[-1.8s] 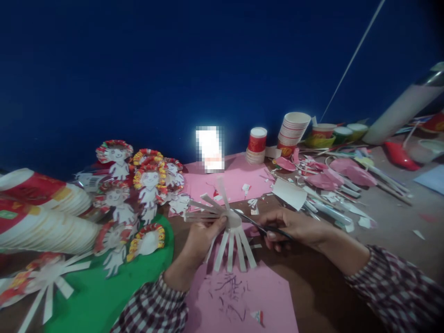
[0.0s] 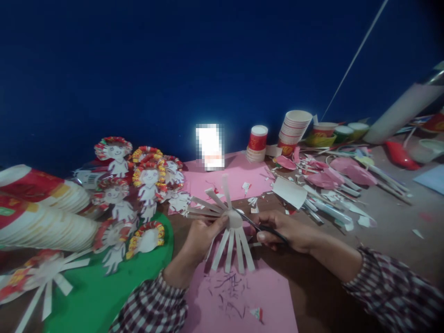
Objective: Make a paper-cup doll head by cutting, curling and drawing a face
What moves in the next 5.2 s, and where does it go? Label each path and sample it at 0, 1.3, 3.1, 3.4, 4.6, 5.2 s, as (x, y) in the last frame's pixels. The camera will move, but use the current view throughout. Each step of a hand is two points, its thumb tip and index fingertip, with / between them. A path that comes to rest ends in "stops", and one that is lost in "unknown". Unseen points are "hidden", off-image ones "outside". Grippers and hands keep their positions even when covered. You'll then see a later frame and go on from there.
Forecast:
paper cup cut into a fan of strips: (234, 220) (238, 225) hidden hidden (254, 227) (255, 214)
black-handled scissors: (255, 226) (257, 228) (261, 205) (253, 212) hidden hidden
right hand: (255, 237)/(255, 235) (249, 237)/(257, 243) (267, 216)/(263, 201) (266, 208)/(263, 201) (253, 220)/(250, 211) (259, 210)/(258, 208)

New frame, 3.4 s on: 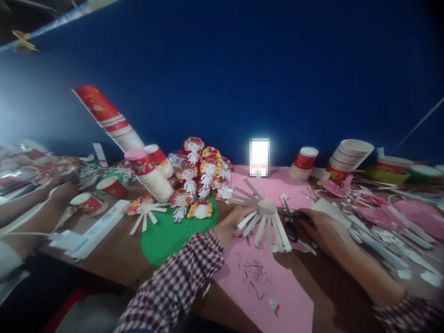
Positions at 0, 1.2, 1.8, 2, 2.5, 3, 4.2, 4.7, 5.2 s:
paper cup cut into a fan of strips: hidden (288, 226) (292, 216) (290, 216) (299, 214) (296, 216) (290, 216) (290, 219) (267, 201)
black-handled scissors: (289, 217) hidden hidden hidden hidden hidden (308, 204) stops
right hand: (302, 219)/(300, 213) (289, 219)/(287, 214) (297, 213)/(295, 213) (295, 213)/(295, 215) (300, 212)/(298, 211) (299, 211)/(298, 212) (295, 215)/(283, 212) (307, 234)/(278, 211) (300, 236)/(284, 205)

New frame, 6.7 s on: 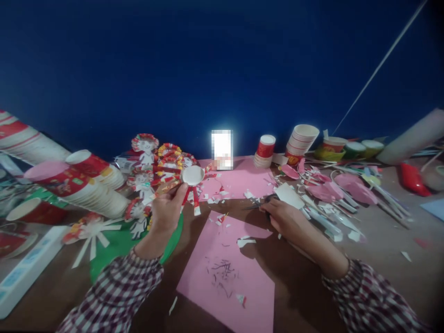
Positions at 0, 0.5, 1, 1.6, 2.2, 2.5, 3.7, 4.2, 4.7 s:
paper cup cut into a fan of strips: hidden (222, 195) (228, 202) (229, 202) (229, 200) (229, 201) (227, 202) (221, 205) (222, 204)
right hand: (274, 214)/(261, 210) (261, 212)/(253, 207) (260, 210)/(254, 206) stops

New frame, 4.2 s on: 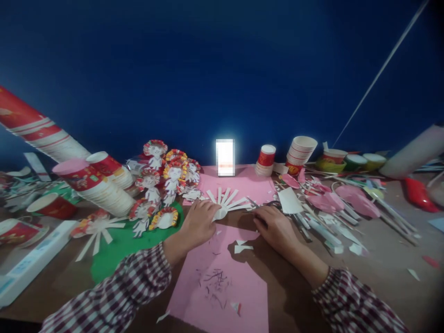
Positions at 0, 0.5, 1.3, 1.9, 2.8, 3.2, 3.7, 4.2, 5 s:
pink paper sheet with scribbles: (220, 282) (220, 282) (220, 282) (220, 282) (230, 268) (227, 266) (230, 271) stops
left hand: (212, 222)/(221, 210) (219, 219)/(222, 221) (216, 223)/(224, 216) (177, 221)/(181, 210) (214, 284)/(222, 266) (212, 280)/(220, 260) (192, 257)/(197, 239) (161, 214)/(160, 205) (160, 218)/(162, 205)
right hand: (257, 218)/(253, 213) (257, 219)/(253, 216) (261, 217)/(253, 213) (264, 212)/(258, 209) (248, 282)/(238, 260) (246, 262)/(238, 244) (271, 221)/(267, 214) (274, 225)/(269, 216) (277, 229)/(272, 216)

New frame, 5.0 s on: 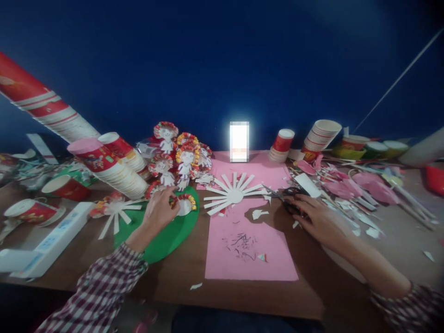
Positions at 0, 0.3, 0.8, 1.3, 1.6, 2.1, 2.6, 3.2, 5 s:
doll head with red and yellow curls and blank face: (183, 205) (182, 204) (230, 229) (245, 231) (245, 231) (250, 232) (247, 228) (246, 229) (245, 235)
left hand: (176, 200)/(177, 188) (174, 199)/(175, 187) (219, 219)/(224, 204) (242, 220)/(245, 207) (241, 219)/(242, 207) (244, 235)/(253, 227) (252, 243)/(262, 239) (246, 247)/(258, 243) (256, 280)/(256, 276)
right hand: (295, 213)/(289, 200) (298, 212)/(289, 199) (268, 229)/(258, 216) (258, 236)/(249, 215) (258, 235)/(250, 215) (270, 233)/(263, 221) (295, 220)/(288, 214) (304, 213)/(293, 208) (295, 196)/(295, 206)

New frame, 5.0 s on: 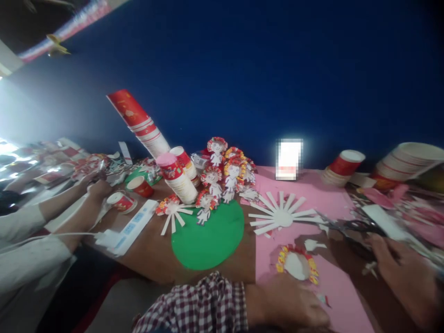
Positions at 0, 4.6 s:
right hand: (374, 237)/(368, 246) (348, 250)/(350, 263)

